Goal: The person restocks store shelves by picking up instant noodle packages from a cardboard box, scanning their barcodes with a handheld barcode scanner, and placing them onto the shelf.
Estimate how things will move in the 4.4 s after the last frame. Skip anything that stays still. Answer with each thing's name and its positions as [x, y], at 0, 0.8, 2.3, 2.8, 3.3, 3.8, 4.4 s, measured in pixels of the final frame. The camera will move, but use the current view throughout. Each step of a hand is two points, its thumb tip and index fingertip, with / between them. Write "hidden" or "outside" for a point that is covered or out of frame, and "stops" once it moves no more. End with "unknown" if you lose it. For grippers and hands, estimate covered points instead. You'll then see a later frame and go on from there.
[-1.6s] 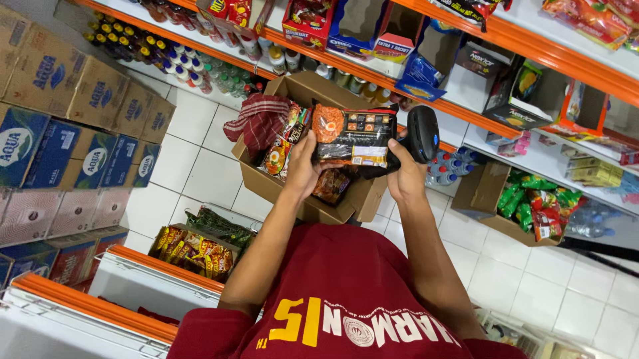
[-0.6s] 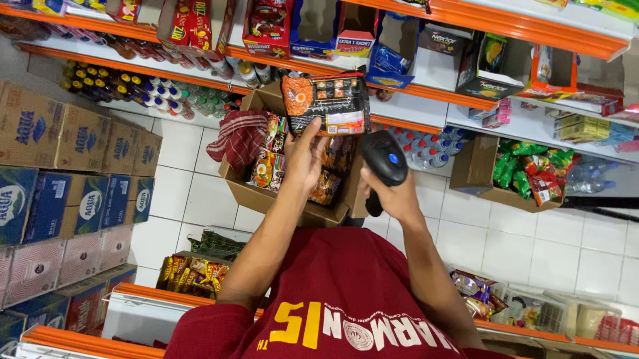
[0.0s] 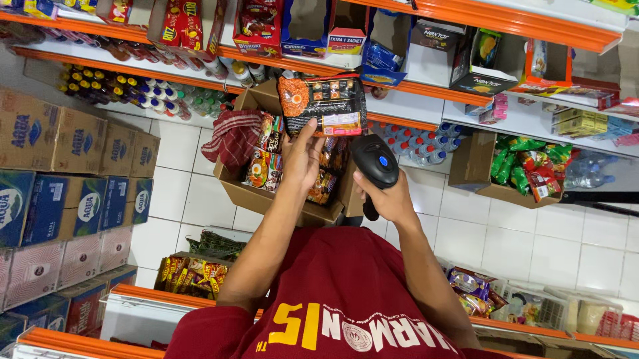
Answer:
black handheld barcode scanner: [375, 163] [392, 131] [367, 151] [407, 143] [433, 155] [407, 150] [349, 158]
black and orange Sedaap noodle pack: [321, 106] [324, 119] [307, 114] [332, 140] [364, 160] [341, 163] [268, 153]
left hand: [312, 123]/[306, 115] [323, 137]/[319, 130] [313, 132]/[303, 124] [340, 159]/[347, 157] [331, 157]/[338, 152] [303, 169]/[315, 162] [227, 143]/[241, 140]
right hand: [356, 175]/[359, 173] [361, 139]/[372, 127] [347, 166]/[347, 153] [373, 156]/[392, 137] [399, 172]/[416, 144] [381, 162]/[388, 145] [318, 164]/[332, 155]

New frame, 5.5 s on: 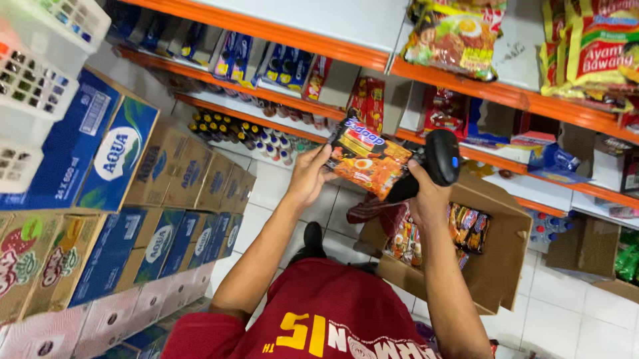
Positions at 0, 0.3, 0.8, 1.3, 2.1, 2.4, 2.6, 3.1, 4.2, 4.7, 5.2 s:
black handheld barcode scanner: [441, 159] [364, 101] [355, 31] [350, 12] [432, 197] [457, 234] [443, 265] [441, 279] [433, 272] [445, 267] [460, 274]
black and orange Sedaap noodle pack: [367, 158] [320, 85] [348, 18] [369, 3] outside stops
black and orange Sedaap noodle pack: [469, 227] [469, 227] [469, 227] [469, 227] [469, 227] [469, 227] [469, 227] [483, 227] [472, 246] [458, 233] [465, 207]
left hand: [328, 149]/[340, 147] [274, 85]/[285, 80] [314, 16]/outside [334, 10]/outside [411, 173]/[414, 173] [438, 198]/[442, 196] [437, 213]/[452, 202] [445, 222]/[464, 199] [423, 235]/[439, 231] [406, 236]/[430, 218] [424, 218]/[431, 199]
right hand: [411, 165]/[432, 142] [340, 114]/[350, 99] [343, 48]/[362, 14] [333, 28]/outside [415, 198]/[419, 201] [442, 227]/[446, 228] [436, 257]/[436, 256] [438, 272]/[430, 265] [432, 263]/[427, 262] [429, 248]/[435, 247] [441, 259]/[459, 263]

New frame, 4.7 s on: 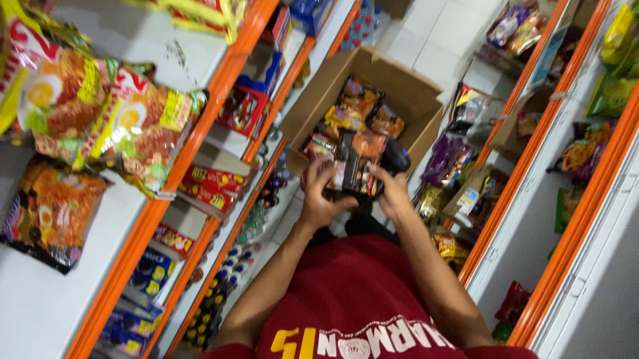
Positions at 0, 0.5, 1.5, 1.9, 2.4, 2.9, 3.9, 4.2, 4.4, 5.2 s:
black handheld barcode scanner: [394, 157] [404, 156] [406, 168] [376, 207] [360, 213] [348, 216] [94, 274] [45, 278] [10, 330] [21, 308]
black and orange Sedaap noodle pack: [357, 163] [328, 183] [327, 270] [292, 256] [271, 244] [243, 246] outside outside outside outside
left hand: [352, 199]/[339, 170] [336, 180]/[320, 158] [323, 195]/[329, 183] [304, 194]/[311, 181] [293, 197]/[299, 185] [272, 204]/[272, 189] [94, 358]/outside [46, 331]/outside [29, 316]/outside outside
right hand: [371, 169]/[373, 158] [383, 172]/[392, 149] [374, 194]/[384, 172] [360, 227]/[359, 212] [347, 236]/[347, 224] [337, 240]/[336, 226] [96, 313]/[82, 274] [48, 308]/[37, 283] [11, 348]/outside [24, 331]/[18, 312]

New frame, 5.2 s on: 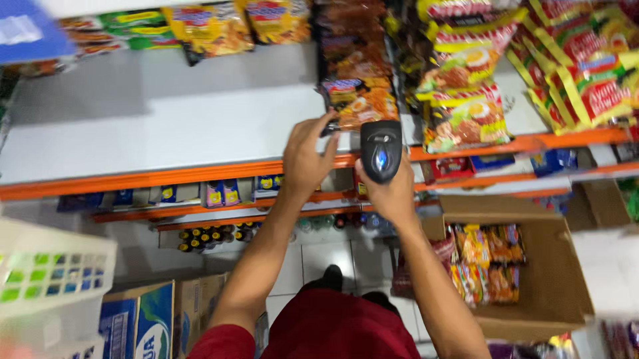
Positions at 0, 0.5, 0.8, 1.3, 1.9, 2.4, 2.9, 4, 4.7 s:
black handheld barcode scanner: [380, 152] [462, 241] [505, 275] [493, 301] [497, 306] [507, 311] [542, 305] [569, 306] [597, 308]
black and orange Sedaap noodle pack: [359, 102] [539, 153] stops
black and orange Sedaap noodle pack: [505, 242] [505, 242] [505, 242] [505, 242] [472, 243] [503, 270] [504, 270] [536, 247] [530, 239]
left hand: [338, 134]/[331, 113] [442, 228]/[444, 226] [476, 244]/[477, 236] [467, 252]/[478, 240] [464, 248]/[475, 249] [479, 269]/[499, 268] [478, 264]/[473, 247] [531, 246]/[520, 239] [536, 261]/[523, 245]
right hand: [358, 163]/[370, 150] [447, 243]/[461, 238] [491, 268]/[487, 268] [488, 295]/[479, 296] [491, 302]/[483, 300] [507, 304]/[495, 301] [515, 288]/[523, 290] [536, 283]/[553, 288] [556, 290]/[578, 288]

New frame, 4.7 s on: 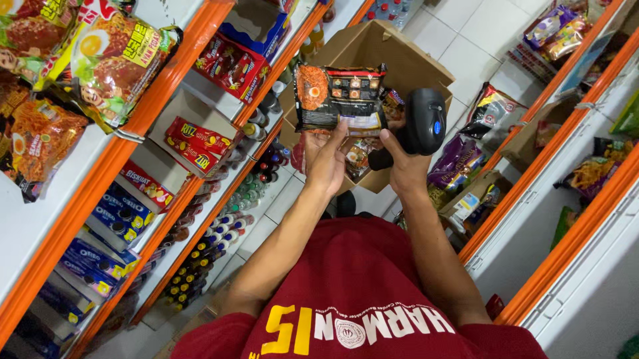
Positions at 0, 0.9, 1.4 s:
black handheld barcode scanner: [423, 122] [431, 112] [388, 143]
black and orange Sedaap noodle pack: [340, 99] [347, 92] [333, 88]
left hand: [342, 126]/[330, 116] [343, 114]/[343, 116] [335, 110]/[336, 105]
right hand: [381, 135]/[401, 114] [401, 122]/[411, 107] [370, 158]/[371, 156]

